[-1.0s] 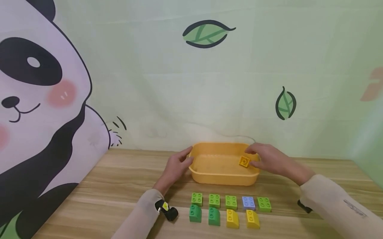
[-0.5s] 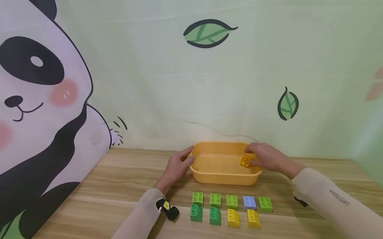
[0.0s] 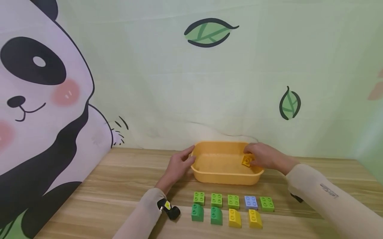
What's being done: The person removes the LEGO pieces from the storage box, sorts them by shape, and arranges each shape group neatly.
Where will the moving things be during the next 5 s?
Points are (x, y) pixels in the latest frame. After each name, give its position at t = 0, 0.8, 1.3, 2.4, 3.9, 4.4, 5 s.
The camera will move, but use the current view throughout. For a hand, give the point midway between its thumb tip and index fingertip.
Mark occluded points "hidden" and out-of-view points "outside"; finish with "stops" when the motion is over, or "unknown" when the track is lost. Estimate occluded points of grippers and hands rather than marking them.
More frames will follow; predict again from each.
yellow sloped LEGO brick: (247, 161) (248, 163) (248, 162) (244, 152) (268, 176) (272, 188) (271, 205)
right hand: (239, 156) (240, 160) (239, 160) (238, 152) (256, 171) (258, 183) (261, 199)

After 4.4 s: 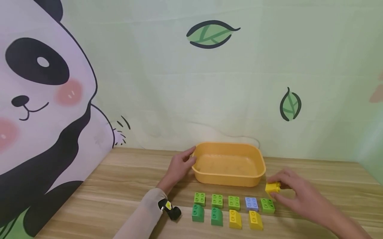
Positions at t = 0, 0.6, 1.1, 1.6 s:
yellow sloped LEGO brick: (273, 188) (272, 205) (271, 216) (272, 221)
right hand: (258, 183) (262, 199) (262, 208) (262, 213)

